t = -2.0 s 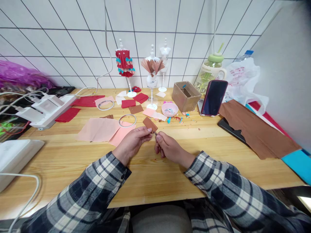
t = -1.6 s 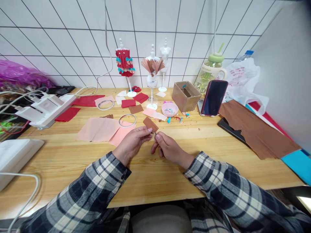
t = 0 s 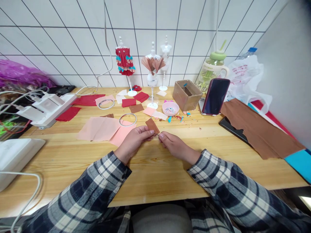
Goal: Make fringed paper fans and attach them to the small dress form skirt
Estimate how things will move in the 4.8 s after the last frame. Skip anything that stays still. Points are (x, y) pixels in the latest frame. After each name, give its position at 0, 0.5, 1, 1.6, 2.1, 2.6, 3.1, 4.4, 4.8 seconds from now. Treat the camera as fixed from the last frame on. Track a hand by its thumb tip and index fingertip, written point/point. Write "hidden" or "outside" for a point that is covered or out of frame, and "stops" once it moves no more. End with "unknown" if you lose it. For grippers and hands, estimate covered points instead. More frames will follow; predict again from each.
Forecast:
small black thread snips: (158, 135) (158, 135) (158, 136) (159, 135) (167, 134) (170, 129) (169, 128) (161, 130) (157, 134)
left hand: (156, 133)/(155, 133) (156, 132)/(154, 133) (156, 133)/(154, 133) (154, 131)/(153, 130) (156, 130)/(154, 130) (160, 132)/(155, 134) (157, 130)/(153, 132) (151, 127)/(150, 128) (154, 129)/(152, 132)
right hand: (160, 134)/(161, 143) (159, 134)/(162, 143) (158, 134)/(162, 143) (160, 134)/(162, 143) (160, 139)/(165, 141) (157, 135)/(161, 134) (160, 136)/(161, 135) (162, 132)/(162, 137) (157, 138)/(159, 143)

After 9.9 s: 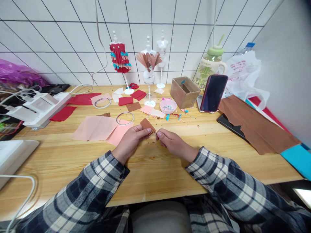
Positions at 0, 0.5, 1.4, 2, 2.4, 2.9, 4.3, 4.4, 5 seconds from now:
small black thread snips: (155, 133) (156, 134) (157, 135) (167, 129) (167, 130) (157, 130) (156, 132) stops

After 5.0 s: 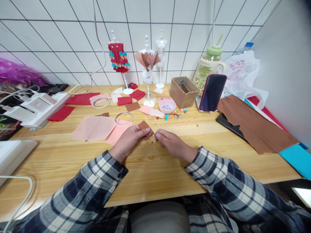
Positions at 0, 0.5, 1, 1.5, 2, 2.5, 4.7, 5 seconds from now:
folded brown paper piece: (146, 127) (146, 128) (143, 126) (142, 125) (144, 126) (146, 126) (140, 122) (127, 117)
small black thread snips: (155, 135) (155, 134) (155, 133) (154, 132) (154, 132) (154, 132) (155, 132) (154, 151)
left hand: (151, 129)/(151, 131) (152, 130)/(151, 131) (150, 127)/(150, 128) (149, 125)/(149, 126) (149, 127)/(149, 130) (150, 127)/(150, 130) (146, 124)/(146, 122) (134, 116)/(136, 117)
right hand: (157, 135)/(158, 142) (157, 136)/(161, 142) (157, 134)/(159, 140) (156, 134)/(157, 140) (154, 135)/(154, 140) (154, 135)/(155, 140) (158, 132)/(160, 138) (146, 138)/(144, 148)

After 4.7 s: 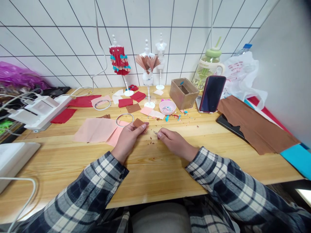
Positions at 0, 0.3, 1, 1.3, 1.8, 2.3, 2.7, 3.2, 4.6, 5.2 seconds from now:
folded brown paper piece: (140, 124) (128, 119) (142, 125) (134, 120) (153, 134) (155, 138) (155, 134) (168, 124) (156, 135) (153, 133)
small black thread snips: (156, 133) (155, 152) (172, 122) (176, 124) (176, 124) (176, 124) (176, 124) hidden hidden (174, 122)
fringed pink paper piece: hidden hidden hidden hidden hidden hidden hidden (159, 133) (144, 152) (145, 153)
left hand: (147, 125)/(147, 124) (135, 118)/(136, 118) (148, 127)/(143, 118) (139, 121)/(132, 115) (157, 140)/(151, 117) (159, 144)/(154, 117) (161, 140)/(157, 126) (153, 131)/(151, 130) (156, 141)/(157, 136) (158, 137)/(157, 139)
right hand: (158, 134)/(160, 140) (147, 139)/(145, 149) (168, 126)/(166, 117) (143, 151)/(137, 147) (157, 133)/(153, 128) (155, 140)/(154, 137) (156, 138)/(156, 137) (167, 130)/(167, 129) (162, 131)/(165, 129) (174, 122)/(176, 123)

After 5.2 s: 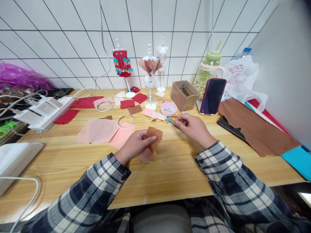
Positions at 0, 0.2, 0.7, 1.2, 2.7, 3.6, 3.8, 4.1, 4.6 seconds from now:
folded brown paper piece: (155, 135) (154, 135) (153, 141) (151, 134) stops
small black thread snips: (175, 124) (177, 126) (177, 124) (177, 122) (162, 137) (162, 138) (161, 138) (164, 137) (162, 139)
fringed pink paper piece: (147, 154) (147, 155) (154, 152) (148, 156) stops
right hand: (175, 123)/(177, 125) (182, 124)/(187, 124) (181, 127)/(182, 126) (177, 128)/(174, 121) (164, 137)/(166, 145) (162, 138)/(168, 146) (162, 138)/(166, 146) (165, 136)/(169, 145) (163, 138)/(168, 147)

